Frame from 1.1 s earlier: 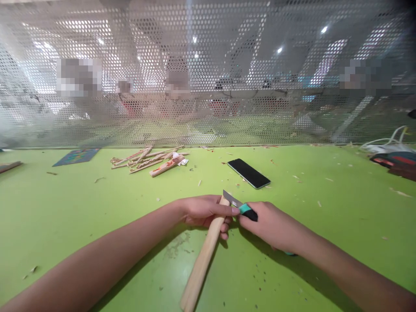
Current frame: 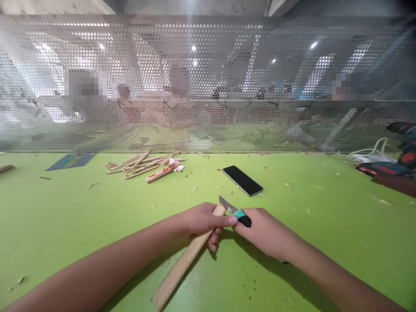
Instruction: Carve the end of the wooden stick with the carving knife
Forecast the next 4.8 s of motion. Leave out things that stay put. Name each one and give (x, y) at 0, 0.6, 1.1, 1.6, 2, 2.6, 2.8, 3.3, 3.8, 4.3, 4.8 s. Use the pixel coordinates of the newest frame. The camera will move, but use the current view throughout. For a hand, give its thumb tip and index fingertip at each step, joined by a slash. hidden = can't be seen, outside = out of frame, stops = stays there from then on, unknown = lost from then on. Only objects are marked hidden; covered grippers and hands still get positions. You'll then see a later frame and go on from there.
pale wooden stick: (194, 250) (191, 248) (199, 275) (194, 282) (190, 277) (192, 284) (194, 285) (195, 278) (194, 280) (196, 280) (195, 286)
black and teal carving knife: (246, 221) (243, 226) (235, 223) (237, 209) (245, 236) (244, 246) (244, 234) (246, 245) (243, 247) (248, 225) (246, 252)
left hand: (241, 224)/(225, 225) (241, 228)/(228, 226) (229, 228)/(219, 230) (227, 234)/(215, 226) (231, 238)/(219, 237) (235, 243)/(218, 254) (234, 236)/(219, 252) (235, 247)/(222, 247) (235, 240)/(216, 260) (239, 254)/(218, 247) (246, 268)/(223, 264)
right hand: (234, 222)/(244, 231) (236, 232)/(245, 239) (225, 225)/(233, 231) (228, 211)/(225, 201) (228, 237)/(239, 245) (230, 249)/(240, 256) (234, 233)/(239, 241) (231, 248)/(242, 253) (228, 245)/(237, 249) (235, 225)/(246, 236) (231, 261)/(243, 261)

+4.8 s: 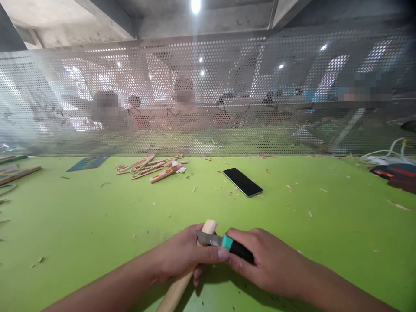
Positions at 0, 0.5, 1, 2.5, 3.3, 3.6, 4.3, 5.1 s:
black and teal carving knife: (239, 250) (247, 214) (243, 231) (242, 230) (240, 232) (240, 232) (240, 237) (240, 238)
left hand: (233, 259)/(215, 258) (226, 243)/(209, 258) (227, 241)/(211, 249) (217, 234)/(209, 235) (230, 248)/(221, 245) (229, 247)/(220, 247) (231, 248)/(216, 250) (229, 247)/(215, 251)
right hand: (224, 257)/(236, 258) (232, 215)/(242, 226) (224, 231)/(238, 239) (224, 230)/(239, 239) (223, 233)/(238, 242) (224, 234)/(239, 244) (224, 239)/(235, 246) (223, 239)/(234, 246)

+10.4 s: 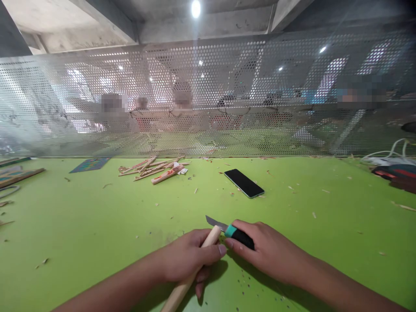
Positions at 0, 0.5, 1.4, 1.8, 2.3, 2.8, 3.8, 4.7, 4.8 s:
left hand: (231, 251)/(222, 253) (231, 252)/(222, 254) (232, 250)/(221, 255) (229, 238)/(220, 248) (230, 241)/(214, 247) (228, 237)/(214, 244) (228, 241)/(218, 247) (230, 244)/(217, 248) (230, 245)/(218, 250)
right hand: (224, 239)/(235, 244) (225, 240)/(237, 246) (225, 239)/(237, 246) (224, 237)/(238, 247) (223, 250)/(235, 254) (224, 239)/(236, 246) (223, 250)/(234, 253) (225, 240)/(238, 247) (226, 236)/(240, 246)

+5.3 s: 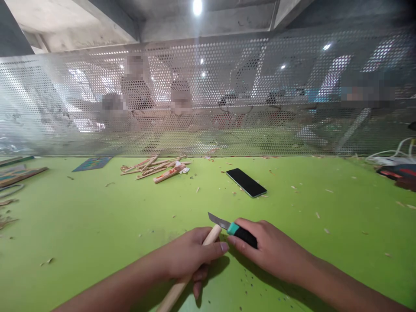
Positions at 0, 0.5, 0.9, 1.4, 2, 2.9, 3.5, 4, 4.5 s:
black and teal carving knife: (244, 235) (244, 235) (244, 235) (244, 236) (244, 236) (244, 236) (243, 240) stops
left hand: (232, 249)/(221, 250) (231, 249)/(219, 250) (231, 249)/(221, 251) (233, 251)/(224, 253) (232, 251)/(223, 252) (229, 251)/(224, 252) (235, 256)/(222, 255) (231, 244)/(219, 252) (230, 234)/(215, 247)
right hand: (228, 236)/(241, 245) (227, 236)/(240, 245) (227, 236)/(240, 245) (227, 237)/(240, 246) (227, 238)/(239, 246) (228, 238)/(240, 245) (226, 242)/(238, 249) (228, 251)/(238, 255) (226, 246)/(238, 250)

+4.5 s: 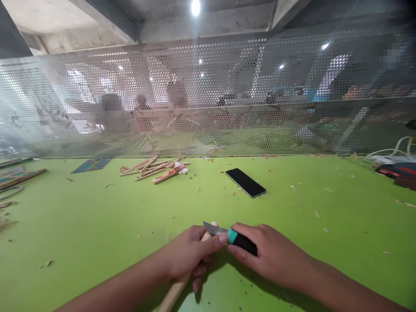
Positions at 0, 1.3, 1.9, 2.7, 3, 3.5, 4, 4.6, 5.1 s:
left hand: (229, 234)/(215, 247) (232, 242)/(224, 250) (230, 239)/(219, 247) (231, 247)/(219, 252) (231, 246)/(218, 252) (231, 248)/(220, 254) stops
right hand: (226, 246)/(238, 250) (226, 249)/(237, 254) (225, 243)/(240, 251) (227, 237)/(240, 246) (227, 238)/(242, 247) (228, 239)/(239, 245) stops

